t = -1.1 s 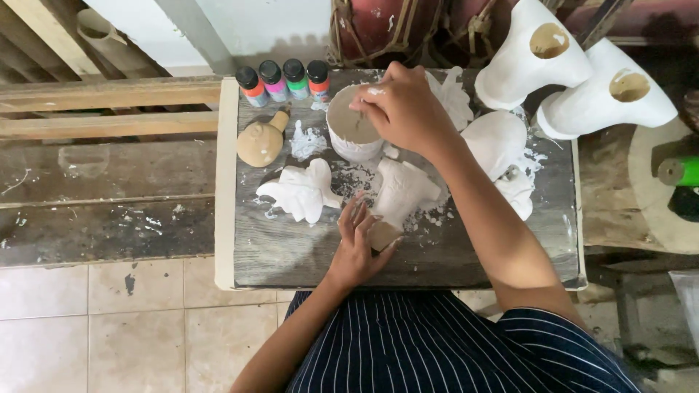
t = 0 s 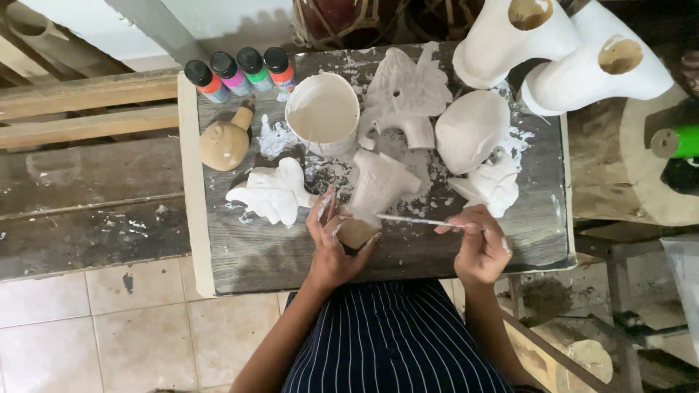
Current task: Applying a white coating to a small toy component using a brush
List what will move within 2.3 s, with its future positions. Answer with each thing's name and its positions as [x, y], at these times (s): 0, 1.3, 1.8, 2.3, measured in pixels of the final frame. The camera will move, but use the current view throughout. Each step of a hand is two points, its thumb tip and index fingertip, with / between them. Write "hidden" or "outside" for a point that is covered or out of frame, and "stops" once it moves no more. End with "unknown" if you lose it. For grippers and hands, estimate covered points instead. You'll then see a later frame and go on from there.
thin paintbrush: [421, 222] [426, 211] [412, 219] [428, 210]
left hand: [382, 233]/[346, 218] [368, 224]/[349, 210] [360, 219]/[347, 214] [361, 222]/[348, 203]
right hand: [475, 222]/[454, 226] [479, 213]/[461, 211] [465, 215]/[448, 219] [486, 212]/[468, 213]

